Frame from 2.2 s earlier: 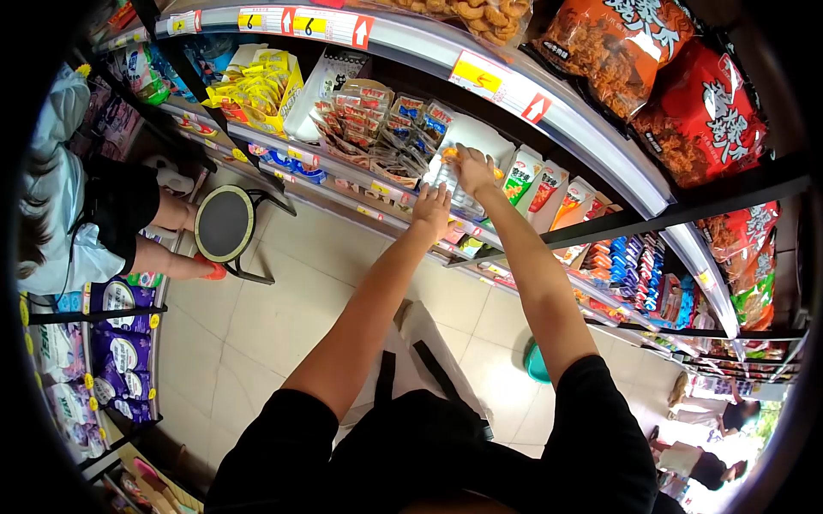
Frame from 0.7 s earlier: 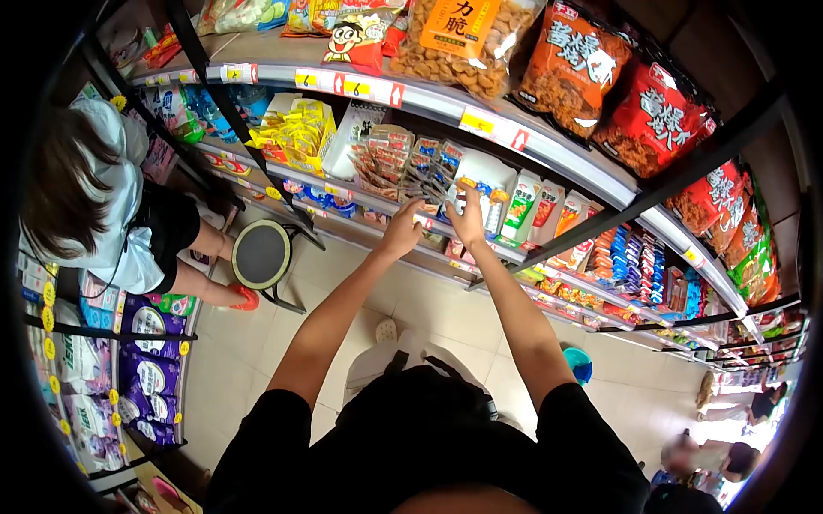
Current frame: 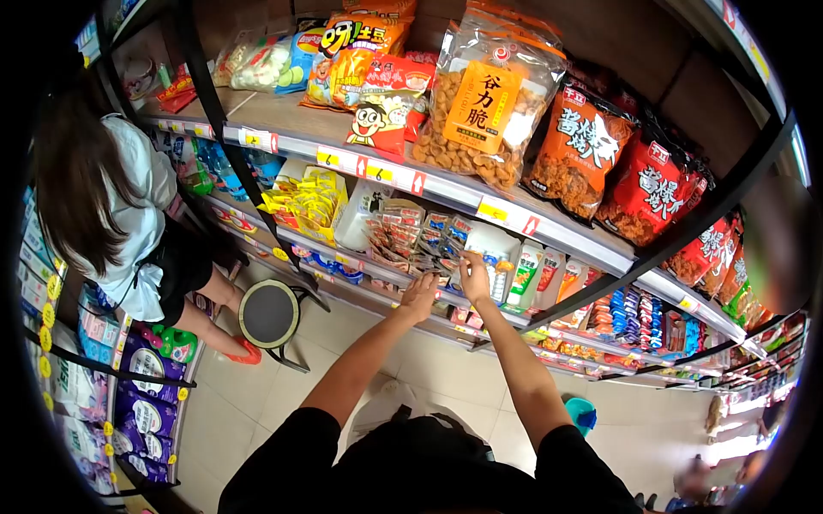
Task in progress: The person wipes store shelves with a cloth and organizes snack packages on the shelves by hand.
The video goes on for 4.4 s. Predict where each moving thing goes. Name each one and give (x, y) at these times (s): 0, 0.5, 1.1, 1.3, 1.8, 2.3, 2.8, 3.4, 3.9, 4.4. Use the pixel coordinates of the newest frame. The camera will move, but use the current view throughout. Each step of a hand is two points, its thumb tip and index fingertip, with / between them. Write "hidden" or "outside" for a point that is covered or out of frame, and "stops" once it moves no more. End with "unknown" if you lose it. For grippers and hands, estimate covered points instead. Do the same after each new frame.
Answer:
red Want Want snack bag: (387, 103) (387, 103) (392, 103) (384, 94) (405, 132) (408, 133) (409, 136) (392, 119) stops
red Want Want snack bag: hidden hidden hidden hidden (405, 74) (399, 75) (415, 58) (387, 62) (372, 58) (389, 58)
left hand: (425, 300)/(435, 276) (414, 230)/(418, 236) (382, 124)/(372, 88) (363, 99)/(362, 74) (380, 104)/(379, 106) (392, 79)/(383, 66) (398, 74)/(390, 48) (353, 102)/(366, 79) (365, 97)/(369, 83) (354, 76)/(374, 76)
right hand: (460, 262)/(461, 253) (465, 269)/(463, 258) (374, 137)/(390, 105) (367, 136)/(378, 102) (389, 163)/(406, 122) (388, 164)/(404, 121) (388, 169)/(403, 126) (377, 139)/(394, 93) (369, 141)/(380, 91) (369, 136)/(409, 78)

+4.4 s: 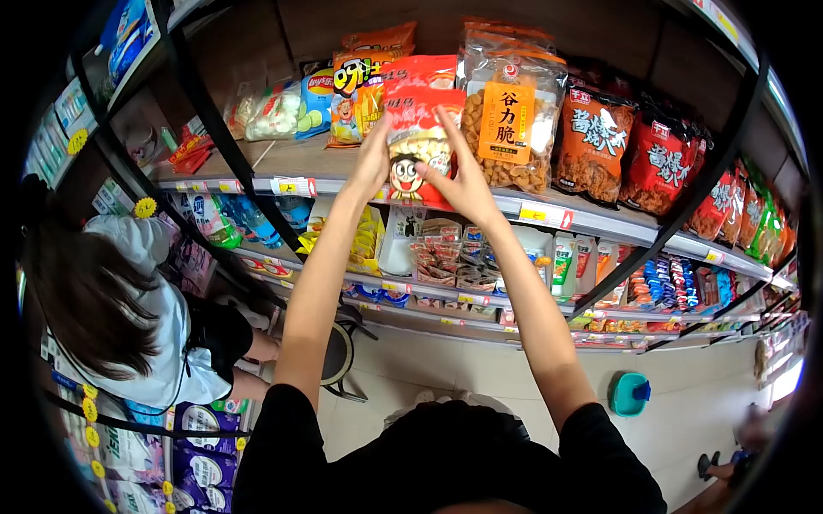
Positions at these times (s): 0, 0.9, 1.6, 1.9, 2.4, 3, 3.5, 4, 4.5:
red Want Want snack bag: (422, 146) (522, 144) (510, 158) (502, 155) (499, 158) (427, 122) (427, 126) stops
red Want Want snack bag: (418, 93) (501, 83) (495, 88) (487, 87) (486, 93) (427, 85) (427, 88) hidden hidden
red Want Want snack bag: hidden (423, 118) (434, 116) (436, 94) (443, 103) hidden hidden hidden hidden
left hand: (388, 114)/(402, 110) (433, 128)/(422, 113) (443, 115)/(419, 104) (436, 95)/(411, 77) (439, 96)/(417, 79) (411, 118)/(402, 100) (415, 132)/(398, 112) (414, 128)/(393, 110) (413, 151)/(407, 125)
right hand: (419, 168)/(443, 110) (524, 152)/(558, 107) (510, 175)/(545, 124) (499, 173)/(532, 122) (496, 178)/(529, 123) (409, 144)/(432, 102) (424, 174)/(436, 132) (406, 176)/(427, 135) (410, 199)/(429, 153)

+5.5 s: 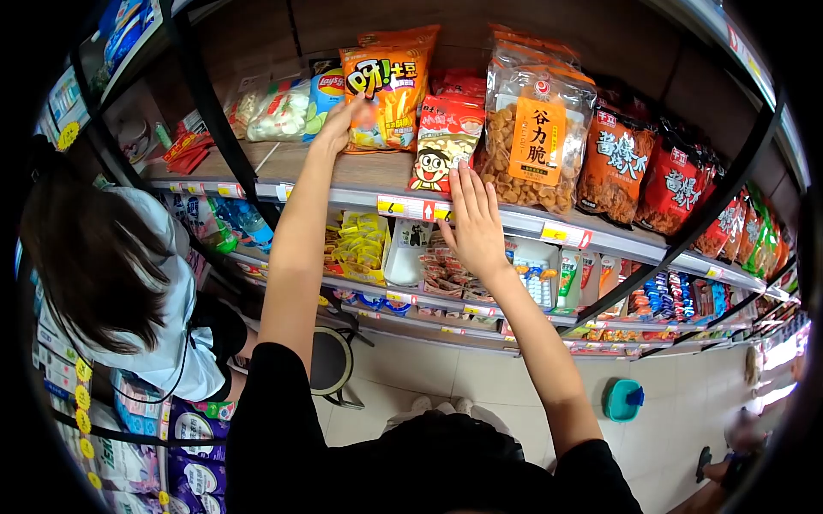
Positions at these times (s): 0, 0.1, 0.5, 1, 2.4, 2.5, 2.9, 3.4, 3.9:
left hand: (362, 91)/(370, 98) (360, 89)/(368, 96) (348, 85)/(356, 90) (529, 192)/(495, 138) (629, 170)/(588, 135) (630, 156)/(583, 133) (629, 159)/(593, 141) (625, 162)/(587, 128) (623, 174)/(589, 139)
right hand: (444, 219)/(460, 170) (443, 219)/(458, 170) (442, 219)/(460, 171) (550, 206)/(581, 175) (624, 195)/(641, 181) (624, 172)/(633, 170) (631, 165)/(631, 156) (621, 199)/(649, 172) (618, 204)/(645, 176)

